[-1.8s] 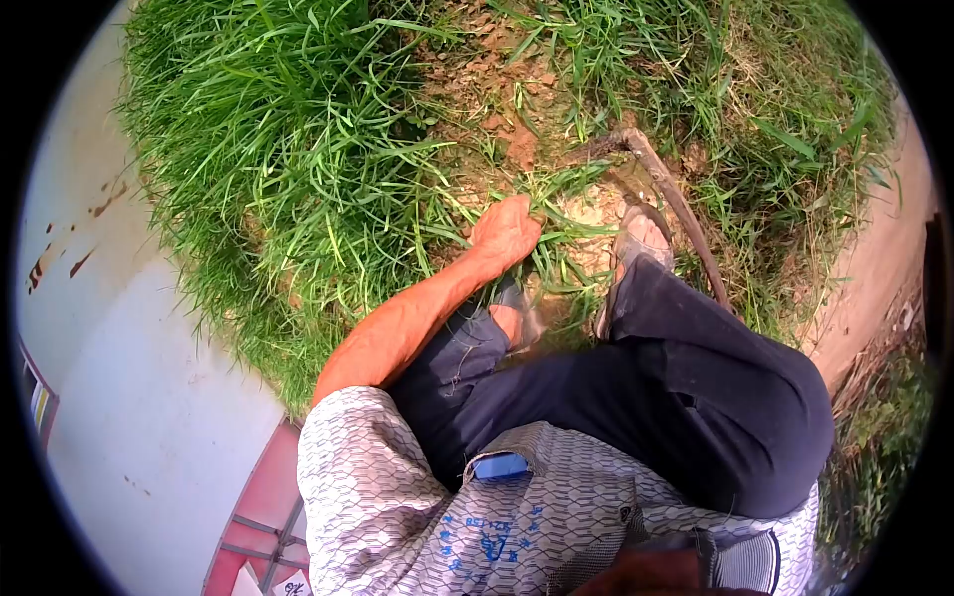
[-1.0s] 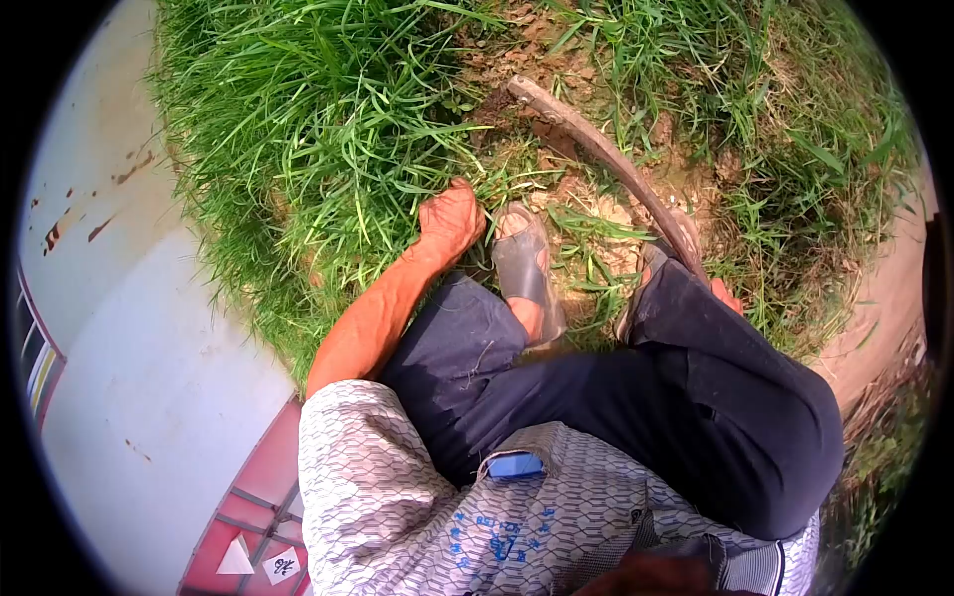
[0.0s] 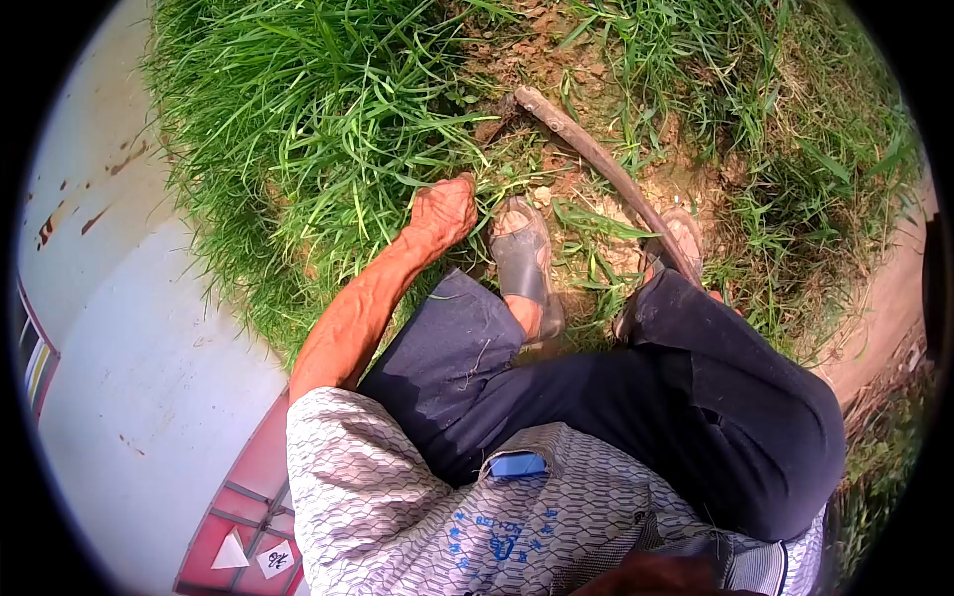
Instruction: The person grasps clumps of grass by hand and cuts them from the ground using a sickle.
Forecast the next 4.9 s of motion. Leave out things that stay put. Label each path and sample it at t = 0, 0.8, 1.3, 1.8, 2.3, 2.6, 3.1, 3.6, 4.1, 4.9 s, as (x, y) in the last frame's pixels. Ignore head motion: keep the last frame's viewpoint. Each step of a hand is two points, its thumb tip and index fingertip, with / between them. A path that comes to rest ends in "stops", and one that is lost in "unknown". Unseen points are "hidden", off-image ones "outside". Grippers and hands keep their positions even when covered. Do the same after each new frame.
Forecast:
sickle with long wooden handle: (604, 159) (603, 163) (634, 110) (634, 91) (612, 85) (630, 75) (626, 68) (658, 64) (635, 41) (629, 44)
clump of green grass: (468, 173) (493, 188) (471, 139) (607, 208) stops
small bunch of pale weed stems: hidden hidden hidden hidden hidden hidden (271, 218) (407, 133) (406, 173) hidden
left hand: (460, 203)/(457, 200) (470, 201)/(473, 188) (476, 144)/(471, 131) (455, 96)/(462, 65) (441, 90)/(436, 73) (442, 103)/(437, 97) (288, 218)/(290, 221) (422, 154)/(415, 137) (403, 179)/(419, 167) (389, 95)/(402, 107)
right hand: (692, 290)/(703, 286) (700, 291)/(711, 287) (691, 278)/(702, 269) (702, 264)/(713, 260) (692, 243)/(688, 232) (692, 244)/(692, 239) (676, 239)/(675, 233) (732, 266)/(744, 272) (732, 228)/(752, 233) (711, 241)/(733, 240)

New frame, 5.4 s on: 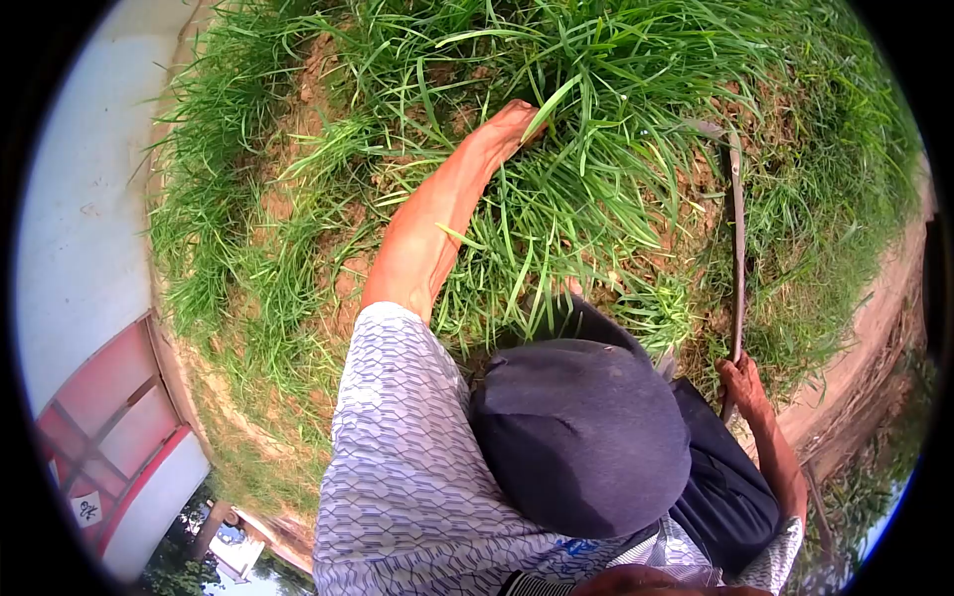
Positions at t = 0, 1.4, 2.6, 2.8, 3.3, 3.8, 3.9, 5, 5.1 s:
sickle with long wooden handle: (739, 226) (738, 221) (606, 173) (607, 177) (606, 172) (607, 170) (606, 171) (645, 176) (652, 161)
small bunch of pale weed stems: hidden (488, 121) (452, 174) (455, 174) (457, 173) (462, 176) (463, 176) (407, 185) (320, 203)
left hand: (528, 109)/(533, 110) (494, 131)/(483, 128) (473, 184)/(459, 185) (475, 183)/(463, 185) (470, 185)/(462, 187) (474, 183)/(468, 184) (472, 188)/(467, 188) (418, 193)/(414, 197) (322, 205)/(323, 206)
right hand: (721, 359)/(726, 365) (722, 358)/(725, 358) (691, 318)/(706, 312) (689, 323)/(702, 314) (697, 328)/(707, 318) (692, 320)/(705, 314) (692, 322)/(704, 315) (692, 343)/(696, 336) (702, 336)/(707, 328)

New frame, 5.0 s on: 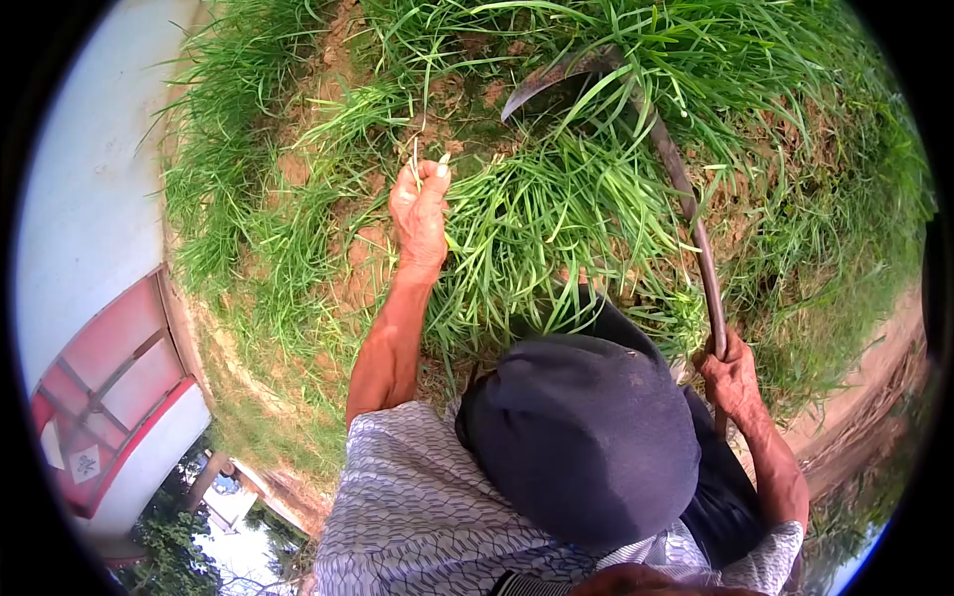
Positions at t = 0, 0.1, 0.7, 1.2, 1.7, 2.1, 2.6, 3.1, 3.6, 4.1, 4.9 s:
sickle with long wooden handle: (681, 179) (691, 164) (676, 177) (667, 180) (756, 146) (773, 152) stops
small bunch of pale weed stems: (429, 161) (335, 176) (479, 148) (418, 144) (413, 84) (535, 54) (530, 35) hidden hidden hidden hidden
left hand: (441, 171)/(436, 175) (337, 178)/(338, 179) (499, 167)/(481, 157) (419, 163)/(413, 156) (438, 84)/(438, 81) (524, 72)/(517, 69) (544, 39)/(541, 37) (584, 52)/(586, 38) (546, 29)/(541, 14) (564, 7)/(557, 4) (527, 28)/(515, 16)
right hand: (704, 360)/(709, 352) (715, 355)/(722, 347) (723, 357)/(733, 352) (726, 352)/(737, 348) (739, 334)/(750, 333) (739, 337)/(749, 338) (743, 342)/(753, 341) (738, 346)/(748, 340) stops

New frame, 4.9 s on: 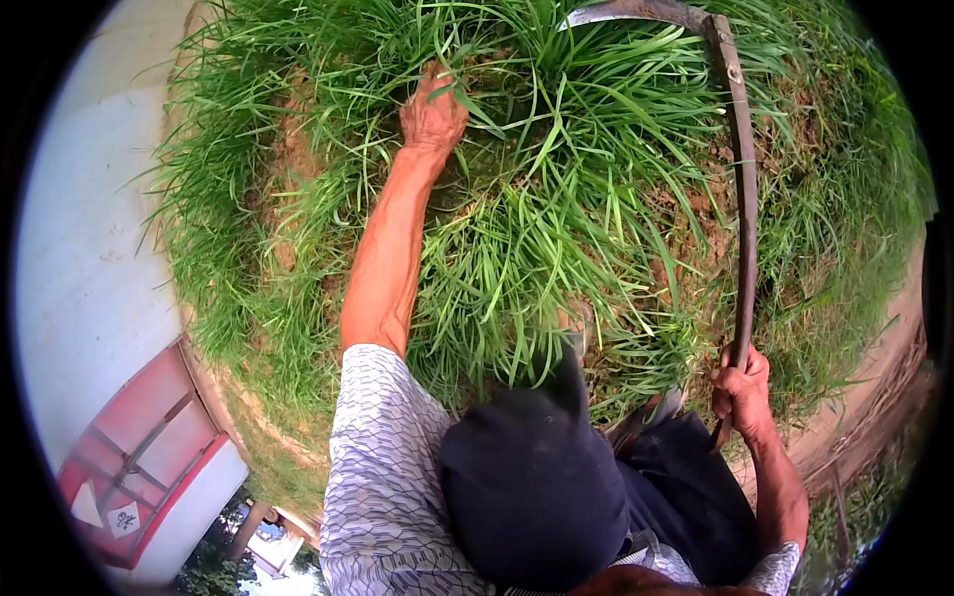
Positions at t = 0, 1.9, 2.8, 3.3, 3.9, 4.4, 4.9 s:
sickle with long wooden handle: (744, 156) (761, 166) (678, 40) (674, 82) (696, 61) (701, 127) (701, 106)
left hand: (459, 82)/(446, 71) (530, 2)/(522, 3) (449, 28)/(464, 7) (455, 30)/(465, 31) (473, 33)/(489, 43) (469, 26)/(485, 36) (449, 26)/(452, 28)
right hand: (718, 375)/(729, 370) (717, 359)/(724, 350) (710, 231)/(732, 242) (701, 245)/(714, 238) (717, 242)/(732, 245) (689, 306)/(699, 307) (708, 304)/(718, 308)

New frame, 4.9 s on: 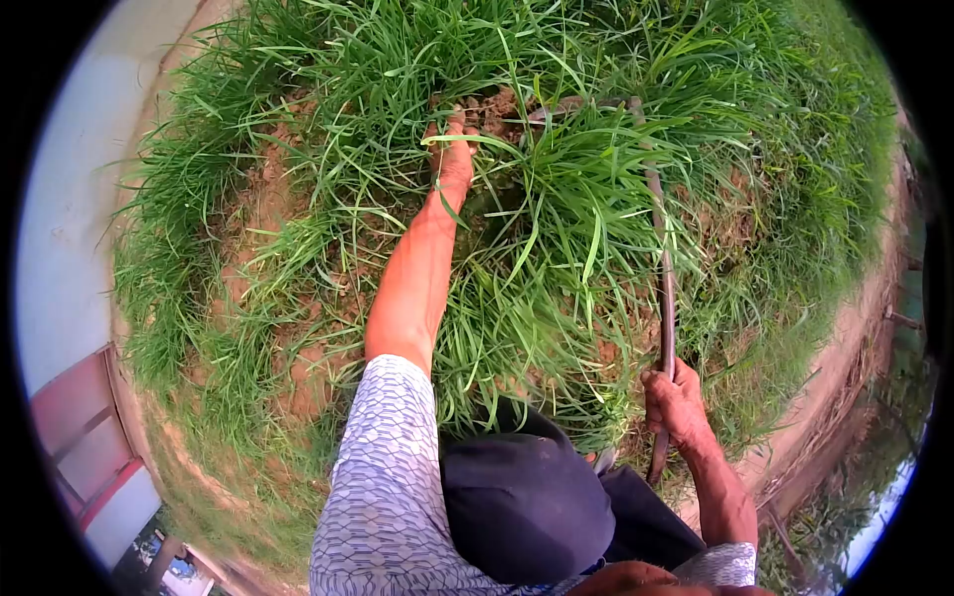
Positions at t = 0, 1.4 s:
sickle with long wooden handle: (659, 216) (661, 140)
left hand: (455, 104)/(455, 105) (502, 167)/(496, 157)
right hand: (648, 375)/(656, 378) (635, 295)/(649, 289)

